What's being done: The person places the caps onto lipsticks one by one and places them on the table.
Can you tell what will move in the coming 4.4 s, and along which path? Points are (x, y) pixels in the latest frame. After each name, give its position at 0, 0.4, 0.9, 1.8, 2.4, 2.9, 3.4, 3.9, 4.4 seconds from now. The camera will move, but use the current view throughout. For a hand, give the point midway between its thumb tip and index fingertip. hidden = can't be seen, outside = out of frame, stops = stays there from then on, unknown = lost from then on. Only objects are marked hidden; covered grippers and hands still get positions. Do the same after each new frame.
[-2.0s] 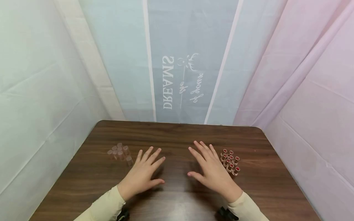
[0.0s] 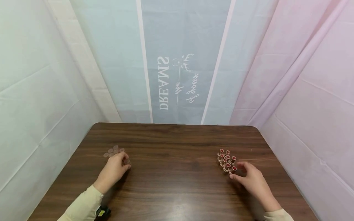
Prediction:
clear lipstick cap: (127, 161) (130, 159) (137, 155) (141, 156) (143, 158) (146, 159) (155, 151) (170, 145) (175, 153)
red lipstick in gold tube: (233, 171) (233, 171) (233, 171) (239, 159) (206, 144) (187, 149) (181, 154) (177, 157) (176, 158)
left hand: (130, 165) (135, 162) (141, 158) (145, 160) (147, 162) (151, 163) (160, 155) (174, 148) (179, 154)
right hand: (237, 171) (235, 175) (234, 176) (241, 163) (207, 152) (189, 156) (183, 161) (179, 163) (177, 163)

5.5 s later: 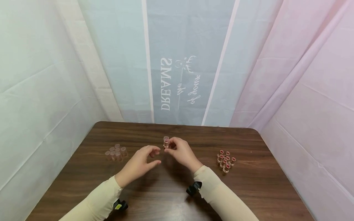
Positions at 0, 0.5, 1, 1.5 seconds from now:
clear lipstick cap: (166, 141) (160, 136) (160, 138) (160, 139)
red lipstick in gold tube: (166, 145) (160, 140) stops
left hand: (163, 158) (157, 171) (158, 176) (157, 179)
right hand: (167, 149) (162, 144) (162, 145) (161, 147)

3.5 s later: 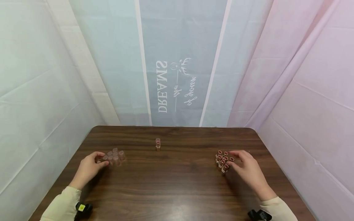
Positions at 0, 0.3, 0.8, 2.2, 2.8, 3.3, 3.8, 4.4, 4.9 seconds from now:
clear lipstick cap: (106, 158) (105, 158) (100, 155) (141, 158) (144, 161) (148, 156) (160, 145) (168, 150) (169, 151)
red lipstick in gold tube: (231, 161) (231, 161) (231, 161) (219, 140) (186, 146) (177, 155) (171, 157) stops
left hand: (106, 161) (108, 161) (104, 157) (147, 162) (149, 166) (153, 159) (163, 148) (171, 153) (172, 154)
right hand: (234, 160) (238, 161) (234, 165) (220, 148) (187, 152) (179, 161) (173, 163) stops

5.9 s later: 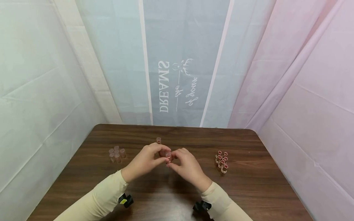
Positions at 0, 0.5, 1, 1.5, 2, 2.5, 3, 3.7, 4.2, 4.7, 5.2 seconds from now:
clear lipstick cap: (168, 155) (171, 153) (170, 143) (168, 139) stops
red lipstick in gold tube: (169, 160) (171, 157) (169, 147) (167, 143) stops
clear lipstick cap: (112, 156) (112, 156) (112, 156) (112, 156) (112, 156) (112, 156) (112, 156) (112, 156) (112, 156) (112, 154) (122, 145)
left hand: (172, 158) (164, 161) (156, 161) (148, 155) (139, 148) (130, 144) (133, 145) (114, 149) (112, 157) (111, 157) (125, 147)
right hand: (169, 164) (171, 163) (171, 151) (168, 146) (168, 147) (171, 144) (195, 146) (214, 146) (218, 144) (221, 143) (229, 143)

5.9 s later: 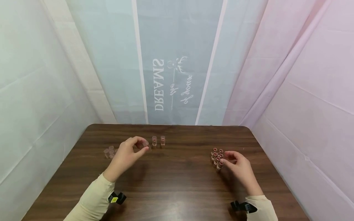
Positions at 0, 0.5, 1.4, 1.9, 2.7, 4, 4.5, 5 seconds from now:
clear lipstick cap: (145, 143) (144, 144) (144, 144) (145, 144) (162, 137) (175, 141) stops
red lipstick in gold tube: (220, 166) (220, 166) (204, 140) (183, 142) (175, 148) stops
left hand: (149, 148) (148, 148) (149, 149) (149, 148) (164, 138) (178, 145) (179, 146) (175, 148)
right hand: (226, 158) (223, 169) (205, 147) (183, 148) (177, 155) stops

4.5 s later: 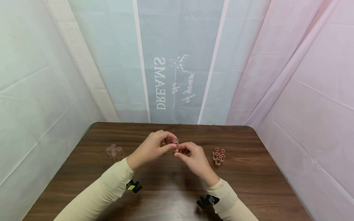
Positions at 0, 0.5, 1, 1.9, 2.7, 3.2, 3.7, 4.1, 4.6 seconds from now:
clear lipstick cap: (175, 142) (176, 143) (180, 143) (176, 134) (174, 137) stops
red lipstick in gold tube: (176, 149) (176, 148) (179, 147) (176, 139) (174, 141) stops
left hand: (178, 145) (175, 147) (161, 154) (154, 154) (151, 152) (150, 152) (150, 152) (152, 153) (153, 155)
right hand: (177, 153) (178, 154) (181, 154) (177, 144) (176, 144) (176, 145) (180, 139) (190, 145) (196, 148)

